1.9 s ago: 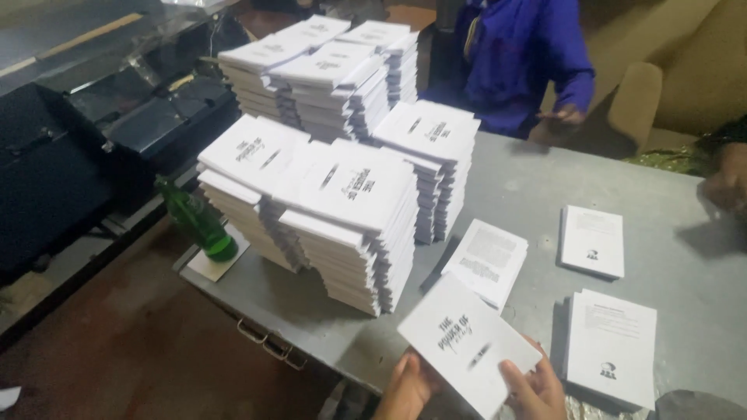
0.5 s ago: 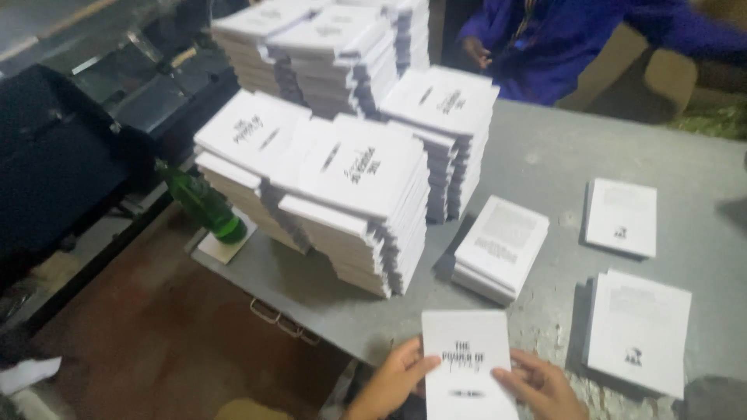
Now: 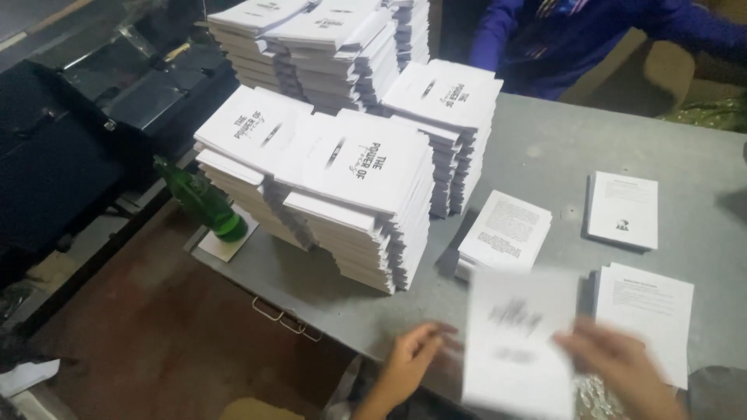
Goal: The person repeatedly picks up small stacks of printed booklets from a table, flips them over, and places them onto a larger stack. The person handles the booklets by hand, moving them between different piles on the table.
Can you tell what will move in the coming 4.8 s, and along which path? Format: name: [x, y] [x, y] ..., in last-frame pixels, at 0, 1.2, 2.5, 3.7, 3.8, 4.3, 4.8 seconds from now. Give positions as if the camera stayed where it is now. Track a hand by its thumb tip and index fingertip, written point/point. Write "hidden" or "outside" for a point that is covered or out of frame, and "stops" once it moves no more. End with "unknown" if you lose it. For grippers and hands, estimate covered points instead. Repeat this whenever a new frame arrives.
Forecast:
white printed booklet: [521, 341] [442, 90] stops
left hand: [441, 340]/[452, 332] [431, 325]/[437, 327] [428, 328]/[437, 328] [500, 238]/[495, 243] [499, 241]/[487, 243] [501, 248]/[495, 256] [496, 254]/[489, 255]
right hand: [561, 334]/[549, 334] [465, 94]/[475, 94] [619, 174]/[638, 137] [520, 251]/[523, 239] [517, 256]/[522, 250] [516, 255]/[522, 252] [516, 253]/[531, 225]

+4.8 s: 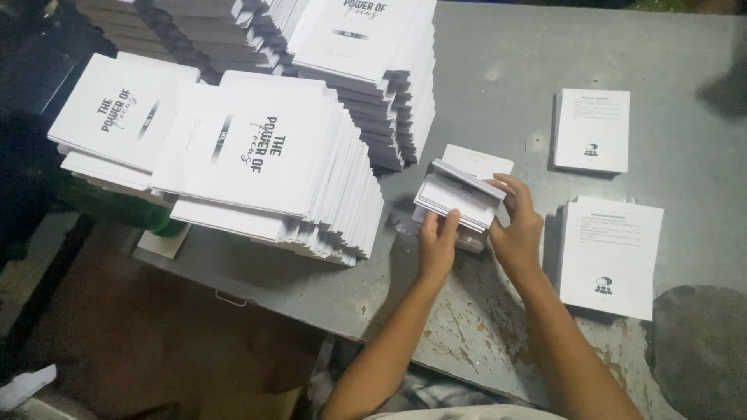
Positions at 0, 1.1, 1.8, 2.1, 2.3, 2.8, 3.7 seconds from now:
white printed booklet: [460, 196] [446, 330] [442, 319] stops
bunch of illustrated pages: hidden hidden [603, 251] [600, 255] [612, 274] [610, 304] [629, 301]
left hand: [460, 210]/[455, 209] [486, 316]/[509, 328] [608, 253]/[626, 264] [596, 260]/[616, 270] [590, 275]/[610, 274] [567, 292]/[592, 270] [388, 348]/[392, 371]
right hand: [480, 208]/[494, 176] [481, 316]/[483, 290] [631, 248]/[644, 210] [624, 255]/[644, 222] [645, 281]/[659, 287] [648, 317]/[678, 336] [667, 313]/[678, 308]

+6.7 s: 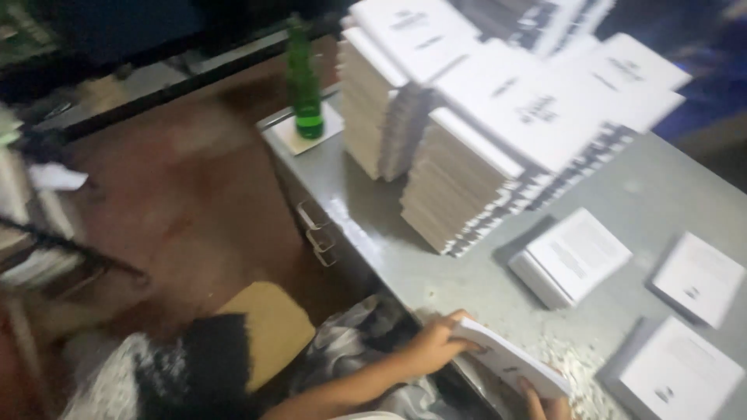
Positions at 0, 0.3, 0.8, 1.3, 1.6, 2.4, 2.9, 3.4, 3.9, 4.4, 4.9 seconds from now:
white printed booklet: [511, 359] [501, 363] [644, 304] [631, 70] [622, 74] stops
white printed booklet: hidden hidden hidden hidden hidden [583, 256] [587, 257] [608, 255] [538, 357] [492, 351] [496, 349]
left hand: [478, 347]/[477, 333] [471, 346]/[474, 330] [473, 294]/[480, 303] [469, 297]/[472, 305] [469, 297]/[471, 306] [469, 298]/[470, 306] [472, 301]/[475, 309] [471, 302]/[473, 310] [499, 335]/[506, 327] [468, 337]/[462, 324] [478, 337]/[472, 313]
right hand: [522, 383]/[540, 367] [540, 393]/[539, 371] [681, 397]/[685, 346] [658, 97]/[662, 92] [678, 79]/[666, 95] [690, 159]/[721, 140] [579, 269]/[624, 249] [605, 267]/[616, 258] [551, 365]/[556, 363] [504, 370]/[528, 343] [695, 397]/[743, 350]

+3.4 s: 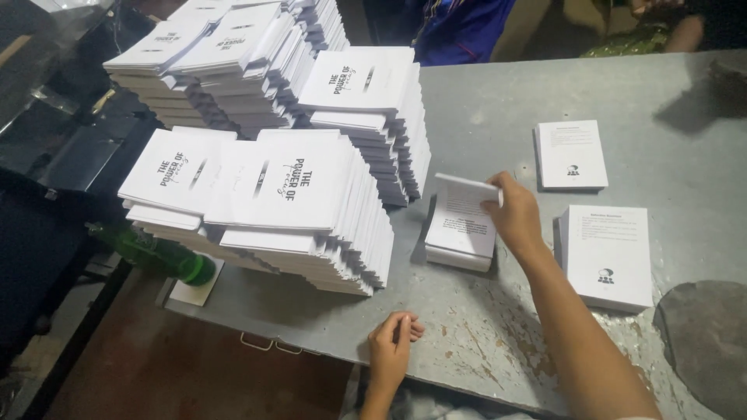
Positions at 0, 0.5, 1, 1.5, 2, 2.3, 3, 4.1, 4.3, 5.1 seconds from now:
white printed booklet: [467, 204] [464, 341] [452, 346] [455, 340] [455, 340] [454, 341] [457, 348] [507, 369] [505, 380] [495, 352]
bunch of illustrated pages: hidden [604, 251] [604, 251] [604, 251] [599, 244] [600, 266] [567, 349] hidden hidden hidden
left hand: [407, 319]/[417, 321] [439, 334]/[445, 319] [436, 342]/[429, 331] [442, 337]/[427, 318] [442, 337]/[426, 316] [441, 338]/[424, 318] [438, 342]/[429, 325] [483, 370]/[499, 359] [480, 368]/[468, 320] [461, 355]/[453, 341]
right hand: [487, 204]/[488, 192] [488, 330]/[489, 327] [476, 351]/[481, 310] [624, 252]/[624, 189] [616, 246]/[630, 224] [622, 252]/[634, 262] [590, 335]/[595, 301] [512, 387]/[503, 348] [523, 393]/[507, 363] [525, 360]/[520, 340]

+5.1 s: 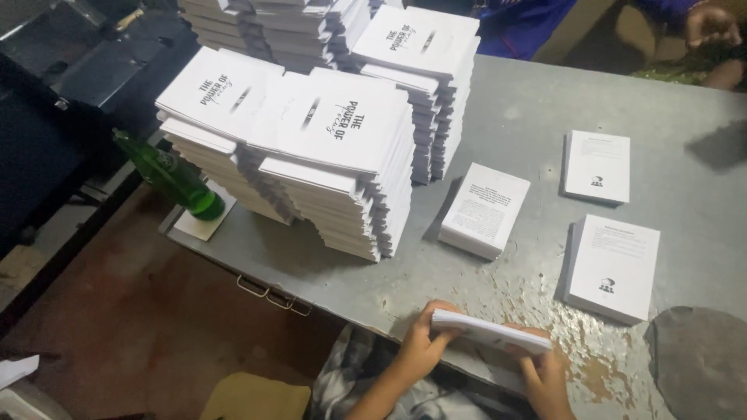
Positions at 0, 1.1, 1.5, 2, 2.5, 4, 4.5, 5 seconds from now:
white printed booklet: [490, 335] [488, 324] [527, 242] [434, 0] [425, 33] stops
stack of text pages: [486, 208] [486, 208] [486, 208] [486, 208] [486, 208] [488, 218] [486, 223] [503, 221]
left hand: [459, 330]/[454, 316] [452, 322]/[447, 300] [459, 310]/[459, 296] [446, 293]/[456, 291] [447, 290]/[457, 292] [428, 237]/[430, 227] [455, 261]/[455, 251] [465, 217]/[466, 214]
right hand: [515, 349]/[514, 331] [520, 342]/[529, 316] [565, 251]/[569, 255] outside [453, 14]/[474, 19] [527, 210]/[537, 215] [548, 198]/[531, 200] [533, 261]/[546, 247]

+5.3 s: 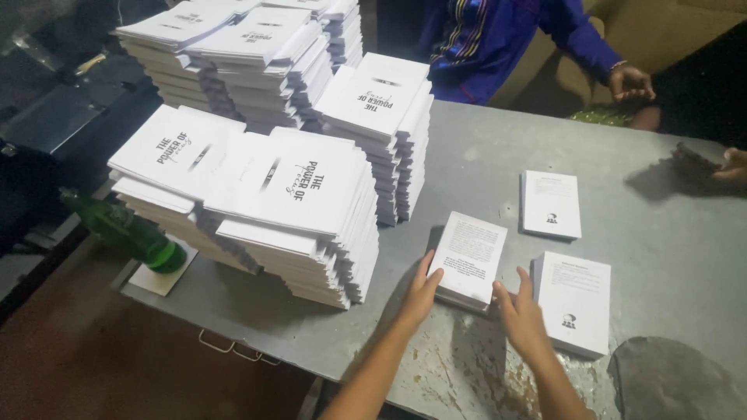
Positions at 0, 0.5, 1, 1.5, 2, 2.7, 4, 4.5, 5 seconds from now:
white printed booklet: hidden [469, 254] [472, 238] [467, 245] [468, 245] [470, 244] [474, 237] [462, 255] [458, 315]
left hand: [440, 268]/[432, 250] [455, 287]/[433, 254] [457, 289]/[432, 255] [457, 293]/[431, 263] [456, 294]/[431, 263] [457, 295]/[431, 263] [456, 294]/[433, 258] [454, 296]/[430, 264] [441, 305]/[442, 292]
right hand: [496, 282]/[519, 265] [489, 252]/[496, 223] [493, 249]/[493, 248] [485, 255]/[484, 258] [483, 258]/[481, 256] [483, 258]/[482, 261] [490, 255]/[485, 247] [479, 269]/[476, 269] [483, 346]/[488, 338]

